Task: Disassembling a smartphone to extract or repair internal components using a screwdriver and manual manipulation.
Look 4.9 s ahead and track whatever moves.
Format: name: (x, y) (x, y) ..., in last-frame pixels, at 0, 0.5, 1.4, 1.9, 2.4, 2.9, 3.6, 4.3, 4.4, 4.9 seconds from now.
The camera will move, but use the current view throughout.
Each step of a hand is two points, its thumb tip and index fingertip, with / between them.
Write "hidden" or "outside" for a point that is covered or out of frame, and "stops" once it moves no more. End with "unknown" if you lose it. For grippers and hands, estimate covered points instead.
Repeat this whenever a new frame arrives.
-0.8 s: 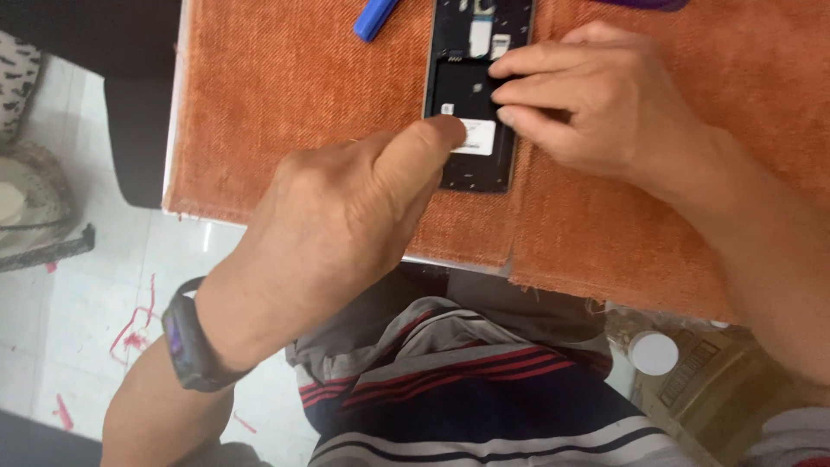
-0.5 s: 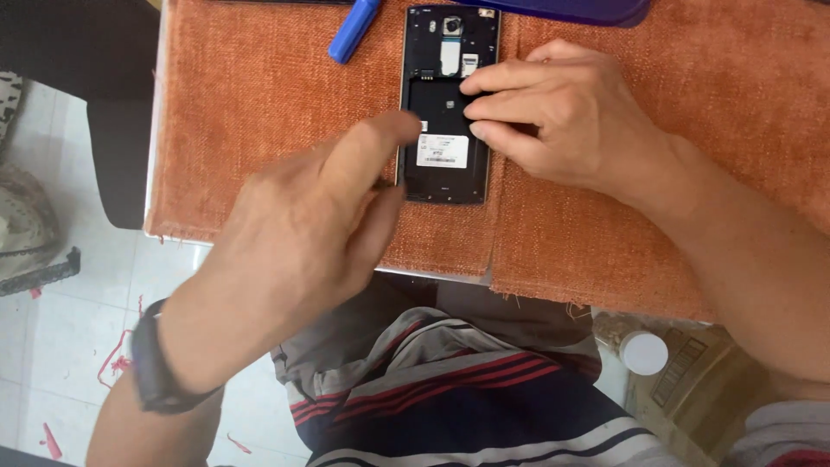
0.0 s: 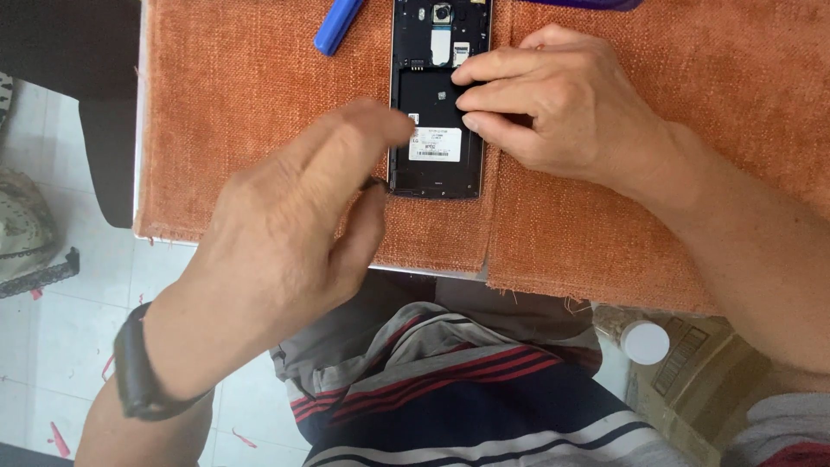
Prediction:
dark-handled precision screwdriver: (371, 185) (388, 185) (359, 183) (343, 197) hidden hidden (379, 189) (358, 181) (355, 180) (363, 196)
left hand: (375, 183)/(400, 131) (371, 191)/(403, 129) (399, 169)/(388, 114) (400, 170)/(350, 115) (400, 172)/(380, 128) (390, 173)/(379, 131) (370, 186)/(395, 137) (389, 163)/(383, 111) (391, 172)/(376, 108) (411, 173)/(397, 111)

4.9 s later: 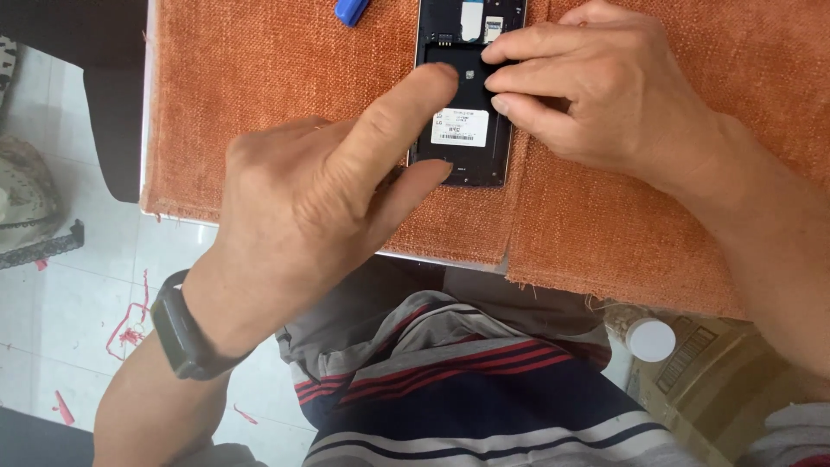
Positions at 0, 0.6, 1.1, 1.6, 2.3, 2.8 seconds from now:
dark-handled precision screwdriver: (388, 176) (399, 164) (389, 157) (378, 169) (339, 142) (337, 143)
left hand: (439, 155)/(431, 84) (447, 152)/(428, 84) (423, 158)/(428, 62) (387, 167)/(420, 84) (408, 141)/(379, 74) (398, 134)/(371, 73)

